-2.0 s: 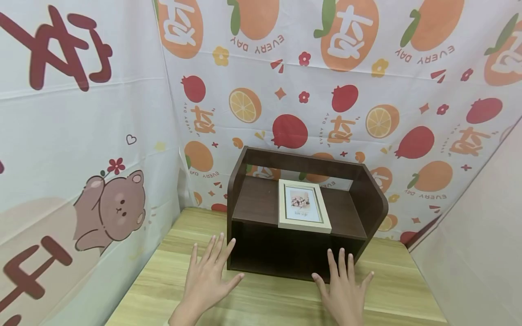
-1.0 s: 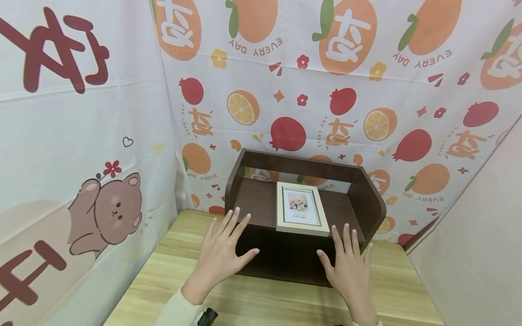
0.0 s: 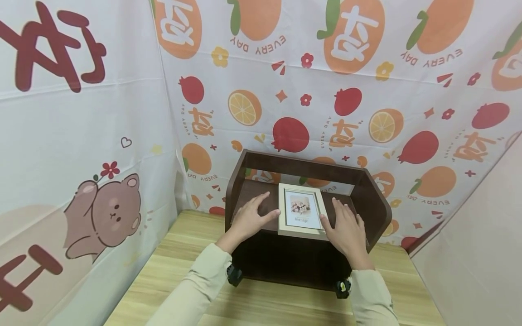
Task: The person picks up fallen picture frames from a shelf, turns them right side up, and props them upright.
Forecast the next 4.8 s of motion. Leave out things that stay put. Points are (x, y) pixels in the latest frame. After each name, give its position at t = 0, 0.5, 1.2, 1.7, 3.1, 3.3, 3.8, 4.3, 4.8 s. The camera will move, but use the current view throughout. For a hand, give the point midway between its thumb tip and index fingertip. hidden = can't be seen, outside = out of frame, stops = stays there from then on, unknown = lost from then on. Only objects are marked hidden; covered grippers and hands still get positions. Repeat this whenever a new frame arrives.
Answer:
light wooden picture frame: (303, 210) (303, 210) (303, 210) (302, 210) (305, 196) (305, 195) (307, 194) (310, 195) (313, 199)
left hand: (261, 202) (258, 202) (266, 209) (268, 211) (269, 203) (268, 202) (268, 205) (269, 207) (269, 211)
right hand: (314, 208) (310, 213) (311, 216) (311, 218) (315, 213) (314, 215) (313, 216) (314, 217) (313, 220)

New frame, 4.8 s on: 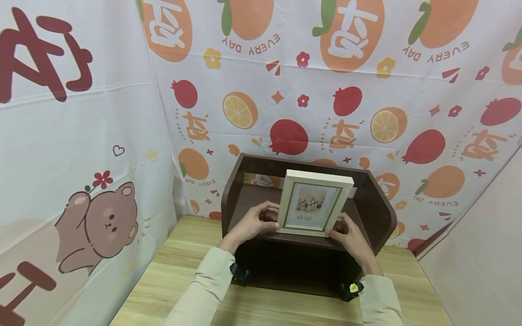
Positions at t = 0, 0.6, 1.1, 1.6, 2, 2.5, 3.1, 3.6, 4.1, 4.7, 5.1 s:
light wooden picture frame: (312, 204) (312, 204) (314, 203) (316, 203) (316, 202) (316, 202) (315, 202) (315, 202) (315, 202) (321, 203) (327, 203)
left hand: (267, 217) (268, 220) (271, 226) (274, 232) (275, 234) (275, 233) (275, 233) (275, 233) (274, 233) (283, 236) (294, 238)
right hand: (314, 226) (314, 224) (314, 220) (314, 221) (314, 221) (322, 213) (307, 182) (289, 181) (289, 183) (299, 186) (310, 186)

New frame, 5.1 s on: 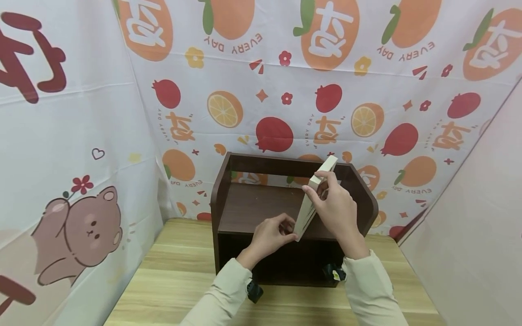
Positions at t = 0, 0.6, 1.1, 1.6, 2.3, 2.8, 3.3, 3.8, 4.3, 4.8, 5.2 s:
light wooden picture frame: (314, 197) (322, 196) (326, 193) (329, 193) (326, 193) (319, 194) (314, 194) stops
left hand: (284, 233) (296, 233) (303, 230) (308, 228) (292, 222) (282, 219) (280, 220) (278, 215) (275, 208) (273, 204) (275, 211)
right hand: (297, 181) (311, 181) (319, 180) (326, 180) (318, 181) (306, 183) (295, 184) (296, 182) (290, 178) (285, 175) (285, 175)

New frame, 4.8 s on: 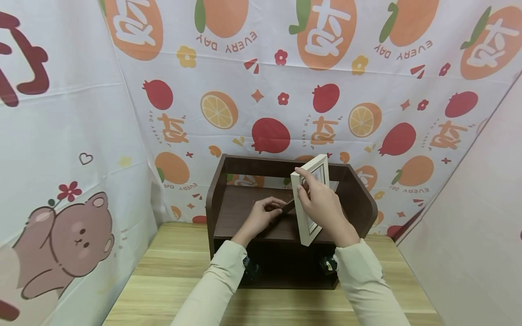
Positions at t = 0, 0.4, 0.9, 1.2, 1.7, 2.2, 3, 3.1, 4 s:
light wooden picture frame: (311, 199) (311, 199) (312, 199) (311, 199) (310, 200) (305, 201) (297, 199) stops
left hand: (270, 208) (272, 214) (288, 224) (290, 223) (281, 222) (270, 219) (258, 210) stops
right hand: (283, 178) (282, 178) (282, 178) (281, 177) (276, 175) (286, 168) (308, 167) stops

